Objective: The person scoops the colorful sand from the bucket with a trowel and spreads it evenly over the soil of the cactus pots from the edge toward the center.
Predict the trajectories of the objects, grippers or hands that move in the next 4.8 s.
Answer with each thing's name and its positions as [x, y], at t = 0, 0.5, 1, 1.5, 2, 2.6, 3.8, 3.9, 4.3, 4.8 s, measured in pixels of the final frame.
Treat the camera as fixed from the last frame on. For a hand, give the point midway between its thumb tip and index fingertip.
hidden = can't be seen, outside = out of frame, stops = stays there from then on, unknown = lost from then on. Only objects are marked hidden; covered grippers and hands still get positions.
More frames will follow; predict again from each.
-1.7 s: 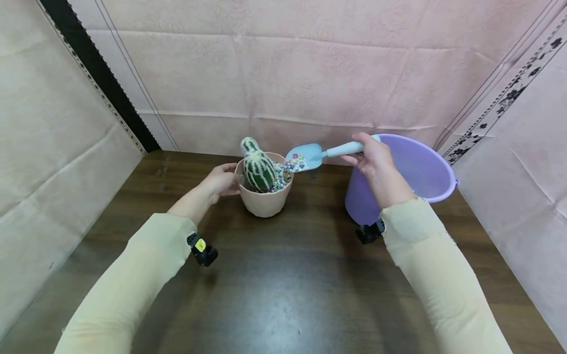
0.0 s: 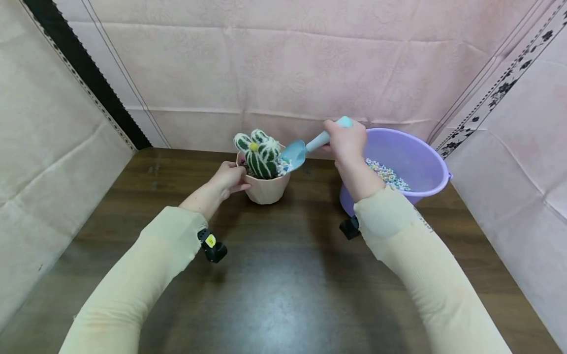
light blue trowel: [311, 147] [309, 140] [341, 131] [408, 129] [415, 149] [423, 169] [406, 172] [406, 172] [404, 170] [407, 165]
left hand: [241, 170] [241, 170] [239, 171] [242, 178] [287, 185] [342, 166] [352, 160] stops
right hand: [331, 130] [322, 121] [364, 110] [443, 108] unknown

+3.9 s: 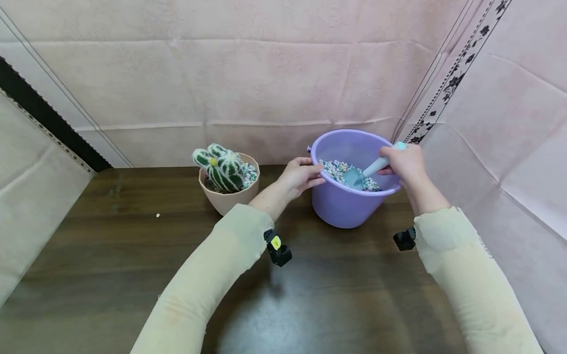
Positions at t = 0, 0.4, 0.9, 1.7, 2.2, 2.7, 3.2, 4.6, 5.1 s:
light blue trowel: [369, 171] [367, 169] [369, 164] [368, 156] [374, 156] [371, 155] [362, 153] [305, 156] [284, 167]
cactus in a beige pot: [229, 184] [229, 184] [229, 184] [229, 184] [229, 184] [229, 184] [231, 183] [211, 180] [209, 181]
left hand: [317, 163] [317, 163] [317, 163] [313, 166] [280, 185] [207, 184] [199, 173] [178, 169] [175, 173]
right hand: [381, 153] [383, 150] [387, 147] [393, 143] [399, 143] [399, 143] [390, 143] [335, 146] [313, 155]

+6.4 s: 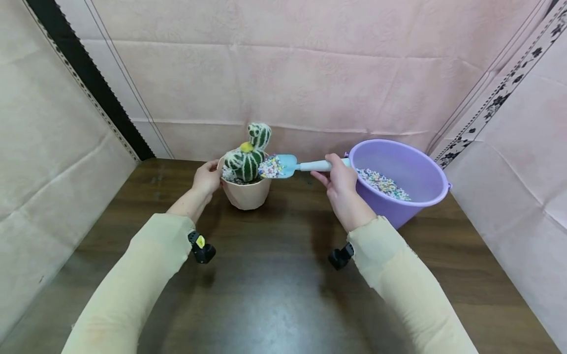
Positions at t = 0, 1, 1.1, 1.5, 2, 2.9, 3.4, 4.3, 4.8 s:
light blue trowel: [302, 167] [296, 155] [296, 154] [292, 148] [293, 140] [403, 134] [433, 157] [409, 180] [406, 182]
left hand: [221, 164] [222, 166] [222, 166] [222, 166] [222, 166] [258, 189] [305, 175] [352, 165] [351, 163]
right hand: [327, 157] [313, 141] [312, 139] [305, 131] [304, 124] [435, 115] [462, 141] [421, 165] [420, 167]

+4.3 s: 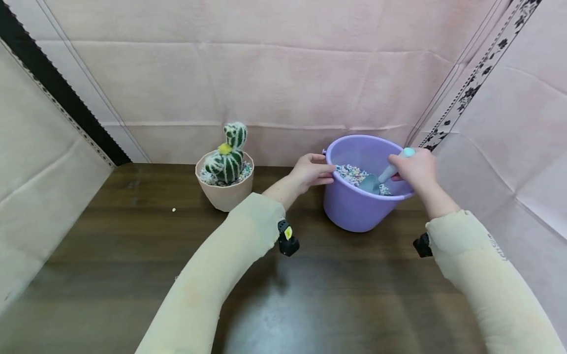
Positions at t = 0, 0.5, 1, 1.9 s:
light blue trowel: [385, 175] [382, 177] [380, 171] [384, 160]
right hand: [395, 159] [394, 162] [402, 153] [411, 149]

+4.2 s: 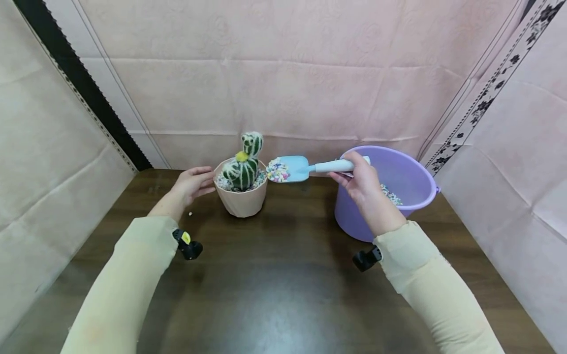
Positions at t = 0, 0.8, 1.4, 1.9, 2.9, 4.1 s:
light blue trowel: [315, 168] [296, 179] [289, 183] [290, 175] [281, 161] [313, 147]
left hand: [212, 171] [210, 179] [210, 179] [215, 182] [218, 183] [210, 179]
right hand: [342, 157] [320, 168] [312, 172] [313, 163] [294, 143] [328, 129]

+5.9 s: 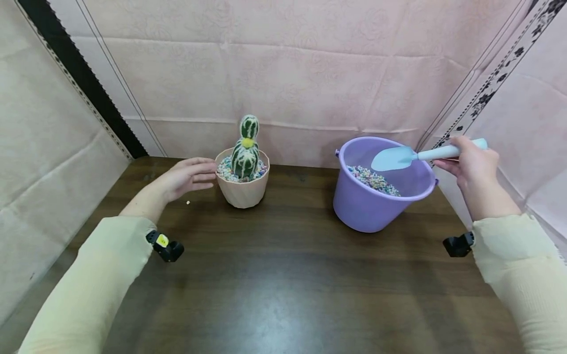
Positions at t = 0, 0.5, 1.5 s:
light blue trowel: [423, 156] [416, 162] [398, 180]
right hand: [450, 140] [442, 147] [410, 163]

